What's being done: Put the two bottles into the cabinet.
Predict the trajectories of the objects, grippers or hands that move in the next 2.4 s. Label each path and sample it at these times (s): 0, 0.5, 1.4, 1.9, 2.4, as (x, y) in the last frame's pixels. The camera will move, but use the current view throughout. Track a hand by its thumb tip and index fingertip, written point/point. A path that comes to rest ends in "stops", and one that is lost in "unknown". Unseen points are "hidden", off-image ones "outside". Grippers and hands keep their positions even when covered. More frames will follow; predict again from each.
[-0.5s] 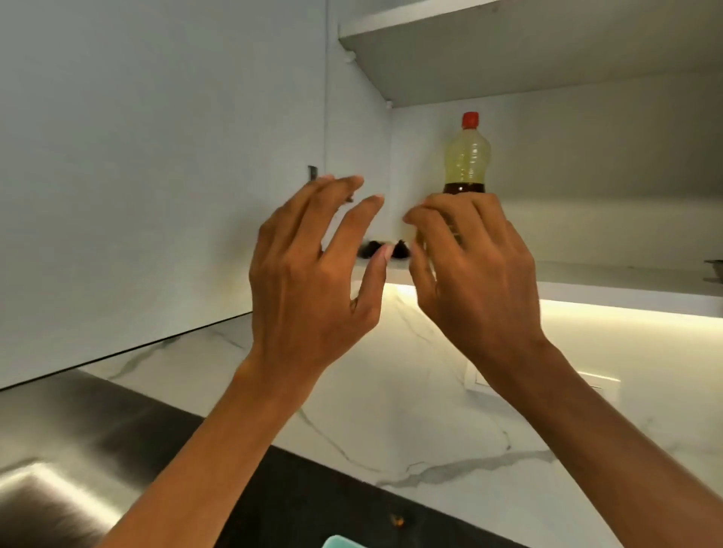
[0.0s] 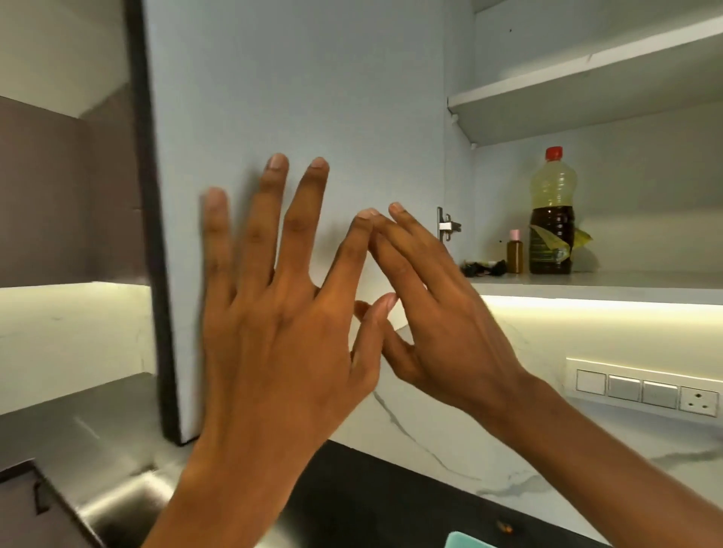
brown ribbed cabinet door: (305, 147) (273, 84) outside (639, 81) (587, 129)
left hand: (396, 289)/(358, 208) (258, 209)/(141, 112) outside outside (705, 305)/(688, 238)
right hand: (357, 302)/(372, 224) (261, 315)/(289, 195) outside outside outside

